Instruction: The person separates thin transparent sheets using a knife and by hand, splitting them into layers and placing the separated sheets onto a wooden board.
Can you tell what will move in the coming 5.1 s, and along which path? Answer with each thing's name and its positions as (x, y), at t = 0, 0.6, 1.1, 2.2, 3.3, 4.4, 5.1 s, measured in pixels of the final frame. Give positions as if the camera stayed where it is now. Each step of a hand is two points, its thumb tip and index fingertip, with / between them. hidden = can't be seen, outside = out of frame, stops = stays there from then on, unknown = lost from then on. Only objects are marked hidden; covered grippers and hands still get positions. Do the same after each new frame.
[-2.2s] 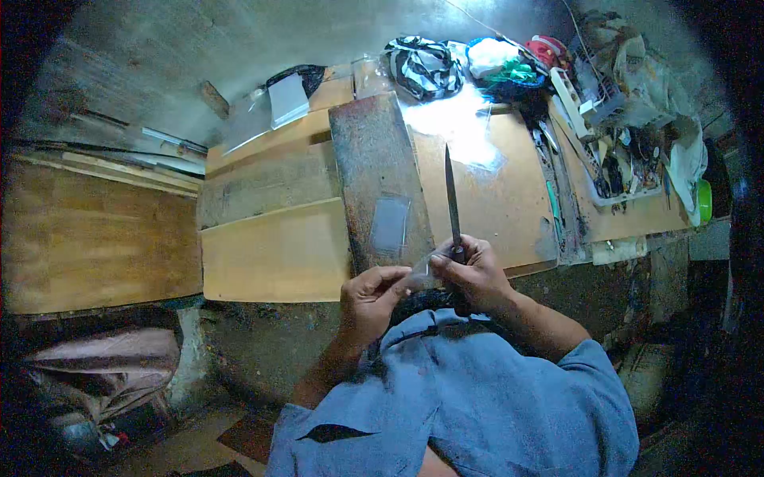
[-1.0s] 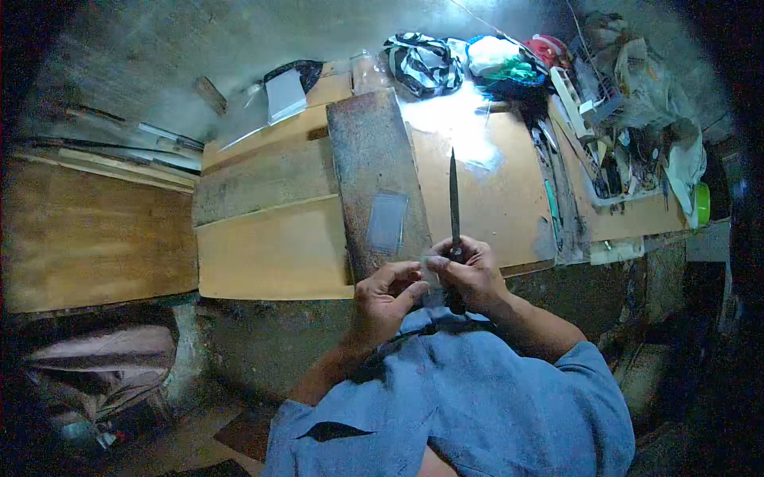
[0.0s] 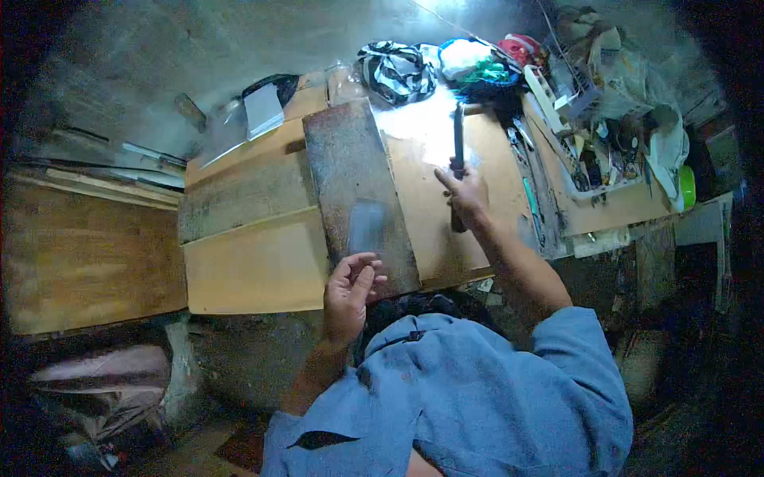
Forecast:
dark-bladed knife: (458, 165) (480, 158) (474, 146) (494, 167) (455, 226) (483, 171) (490, 168)
transparent plastic sheet: hidden hidden (446, 158) (457, 174) (410, 255) (445, 174) (423, 172)
left hand: (368, 267)/(373, 258) (359, 280)/(362, 271) (355, 285)/(358, 277) (388, 275)/(392, 266) (381, 260)/(382, 255) (427, 169)/(428, 173) (398, 163)/(399, 166)
right hand: (438, 170)/(448, 169) (466, 163)/(484, 166) (462, 156)/(475, 159) (484, 174)/(485, 177) (441, 260)/(442, 258) (465, 182)/(467, 182) (472, 173)/(473, 176)

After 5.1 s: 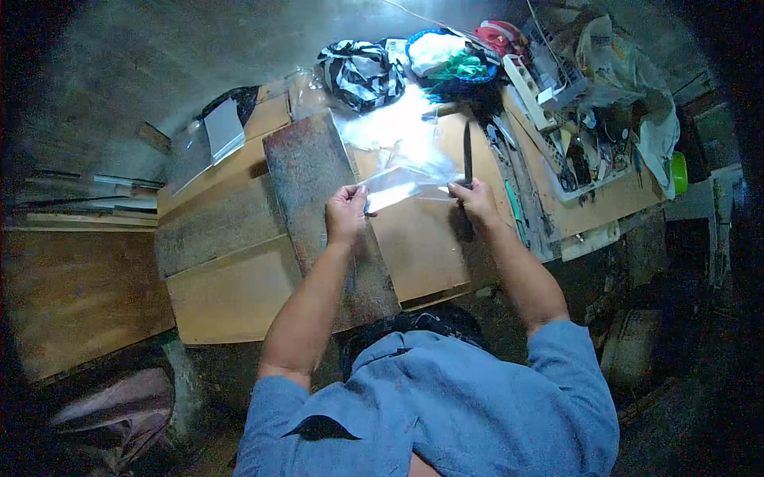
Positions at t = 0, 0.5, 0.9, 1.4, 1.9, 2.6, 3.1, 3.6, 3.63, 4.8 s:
dark-bladed knife: (468, 178) (464, 200) (464, 234) (469, 232) (476, 231) (464, 237) (443, 267) (416, 292) (414, 293) (395, 293)
transparent plastic sheet: (394, 191) (408, 229) (414, 265) (420, 257) (415, 254) (376, 272) (336, 294) (364, 338) stops
transparent plastic sheet: (424, 179) (413, 226) (417, 263) (424, 257) (423, 251) (422, 259) (427, 251) stops
left hand: (365, 186)/(367, 189) (379, 219)/(381, 227) (389, 259)/(389, 264) (399, 256)/(394, 249) (398, 253)/(389, 240) (365, 251)/(373, 256) (339, 303)/(349, 310) (334, 346)/(337, 342) (333, 346)/(336, 342) (339, 325)/(346, 329)
right hand: (448, 185)/(450, 187) (446, 207)/(448, 206) (443, 247)/(443, 245) (452, 241)/(455, 240) (455, 241)/(455, 238) (441, 253)/(442, 251) (426, 281)/(418, 274) (395, 333)/(393, 318) (394, 333)/(392, 319) (374, 318)/(372, 298)

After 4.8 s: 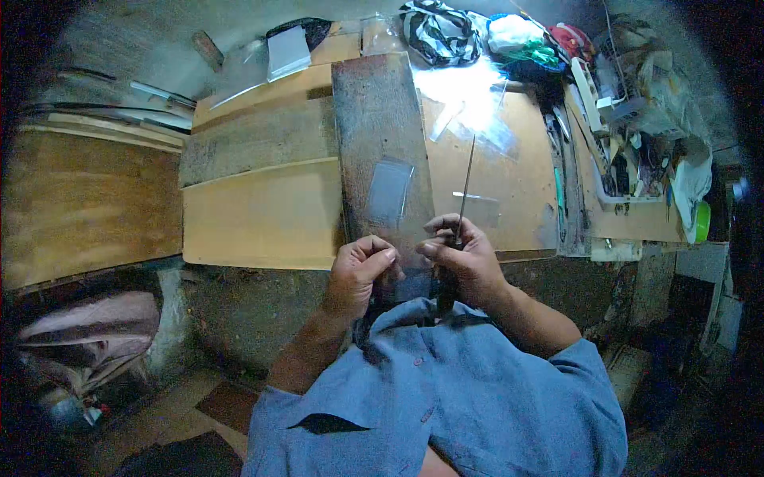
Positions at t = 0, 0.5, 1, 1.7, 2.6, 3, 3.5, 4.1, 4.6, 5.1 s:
dark-bladed knife: (460, 224) (459, 235) (477, 268) (472, 267) (496, 229) (503, 215) (491, 211) (474, 264) (460, 248) (429, 250)
transparent plastic sheet: (409, 271) (418, 264) (407, 252) (441, 276) (467, 253) (461, 246) (449, 244) (414, 223) (428, 249) (413, 260)
left hand: (391, 248)/(396, 256) (409, 256)/(414, 263) (388, 245)/(393, 262) (441, 269)/(443, 267) (469, 231)/(469, 232) (450, 231)/(452, 230) (439, 248)/(439, 252) (389, 223)/(392, 227) (422, 267)/(423, 263) (414, 275)/(416, 277)
right hand: (432, 247)/(432, 227) (432, 262)/(432, 262) (486, 286)/(487, 273) (478, 283)/(481, 271) (481, 261)/(479, 251) (477, 240)/(475, 226) (463, 240)/(465, 223) (486, 284)/(481, 265) (467, 267)/(465, 253) (447, 266)/(447, 244)

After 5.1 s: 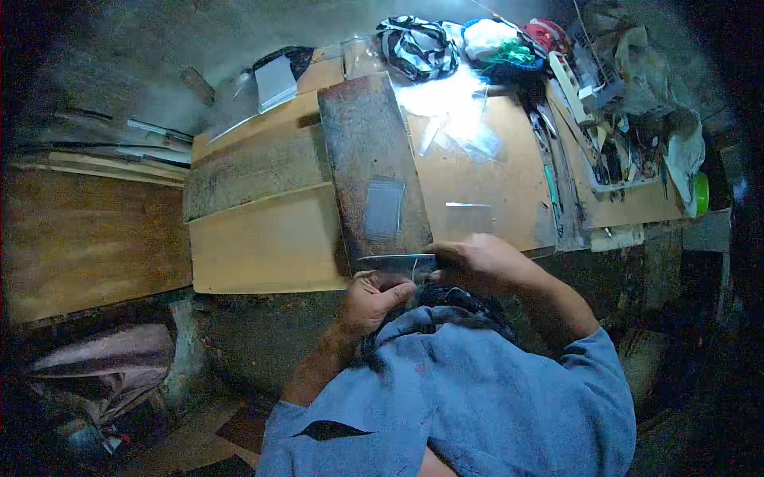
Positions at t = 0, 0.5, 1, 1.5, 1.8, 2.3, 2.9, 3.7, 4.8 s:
dark-bladed knife: (424, 261) (418, 211) (456, 170) (480, 195) (476, 194) (470, 198) (461, 230) (483, 230) (458, 236)
transparent plastic sheet: (408, 273) (381, 241) (383, 210) stops
transparent plastic sheet: (468, 218) (468, 218) (468, 218) (467, 218) (465, 218) (461, 218) (434, 262) (418, 263) (425, 280)
left hand: (410, 286)/(413, 288) (395, 263)/(397, 260) (364, 265)/(349, 247) (386, 267)/(378, 244) (397, 267)/(393, 248) (404, 266)/(401, 247) (412, 259)/(412, 260) (378, 255)/(389, 262) (411, 266)/(414, 274)
right hand: (442, 275)/(441, 254) (402, 242)/(400, 226) (443, 187)/(453, 171) (480, 208)/(487, 200) (479, 206)/(483, 196) (479, 208)/(477, 204) (451, 266)/(449, 248) (450, 253)/(450, 250) (436, 261)/(439, 266)

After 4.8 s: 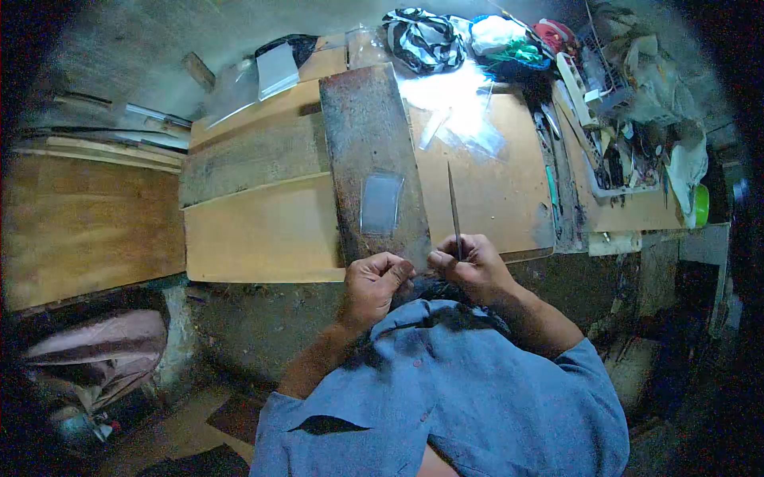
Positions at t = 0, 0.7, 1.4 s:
dark-bladed knife: (457, 234) (453, 269) (427, 261)
transparent plastic sheet: (421, 277) (382, 235) (409, 274)
left hand: (408, 262)/(410, 270) (368, 237)/(376, 252) (415, 290)/(415, 291)
right hand: (433, 258)/(436, 263) (465, 284)/(468, 263) (444, 277)/(440, 254)

